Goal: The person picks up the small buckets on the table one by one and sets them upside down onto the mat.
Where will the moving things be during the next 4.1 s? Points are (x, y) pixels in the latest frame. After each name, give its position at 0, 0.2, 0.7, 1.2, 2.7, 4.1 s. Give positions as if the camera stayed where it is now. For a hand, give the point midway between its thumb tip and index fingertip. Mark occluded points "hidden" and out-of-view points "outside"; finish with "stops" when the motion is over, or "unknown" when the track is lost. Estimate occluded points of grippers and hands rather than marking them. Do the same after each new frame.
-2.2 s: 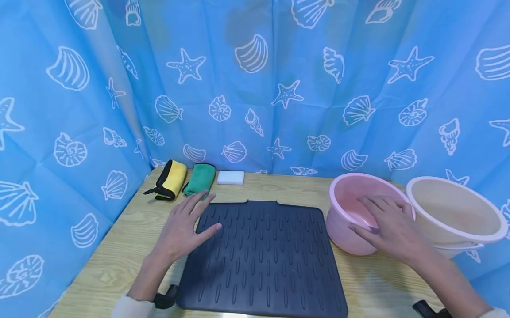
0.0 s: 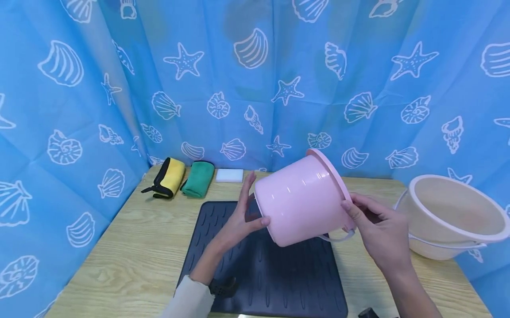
small pink bucket: (304, 200) (299, 201) (287, 200) (257, 201) (197, 209) (159, 209)
left hand: (265, 191) (266, 193) (260, 196) (232, 197) (173, 205) (141, 196)
right hand: (345, 198) (341, 199) (331, 202) (331, 213) (319, 269) (316, 278)

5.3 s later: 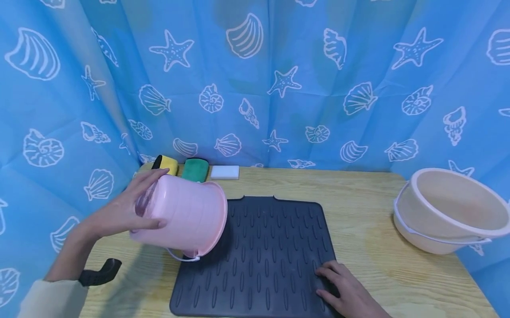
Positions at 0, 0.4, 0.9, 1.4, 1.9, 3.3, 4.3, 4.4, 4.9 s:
small pink bucket: (183, 215) (190, 215) (197, 217) (204, 218) (209, 220) (215, 223) stops
left hand: (174, 193) (187, 192) (202, 190) (216, 190) (224, 193) (243, 198) (298, 250) (301, 255) (305, 272)

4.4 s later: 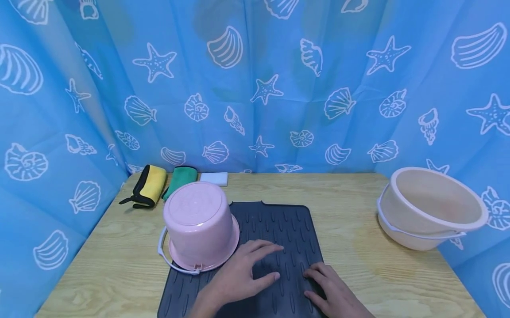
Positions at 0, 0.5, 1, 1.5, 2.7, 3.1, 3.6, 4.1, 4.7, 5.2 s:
small beige bucket: (430, 209) (430, 209) (430, 209) (430, 209) (430, 209) (428, 207) (407, 205) (384, 201) (362, 200) (355, 198)
left hand: (285, 257) (290, 274) (291, 284) (291, 286) (290, 286) (290, 286) (291, 286) (289, 285) (288, 287) (286, 266)
right hand: (304, 279) (304, 278) (304, 279) (316, 257) (398, 198) (403, 207) (409, 200) (396, 198) (385, 195) (382, 193)

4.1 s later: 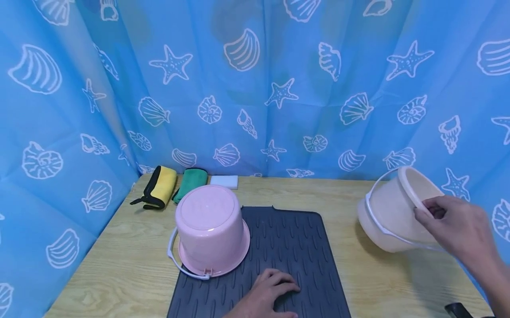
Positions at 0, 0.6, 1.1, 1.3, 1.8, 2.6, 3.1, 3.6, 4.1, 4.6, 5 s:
small beige bucket: (403, 211) (380, 209) (373, 207) (368, 207) (356, 207) (345, 209) (330, 202) (315, 200) (307, 202) (299, 207) (294, 213)
left hand: (302, 294) (301, 297) (300, 275) (297, 243) (307, 203) (315, 196) (306, 190) (299, 185) (299, 184) (297, 187) (296, 190)
right hand: (417, 208) (406, 205) (402, 202) (398, 202) (388, 201) (382, 201) (383, 205) (353, 244) (328, 285) (320, 305) (319, 304)

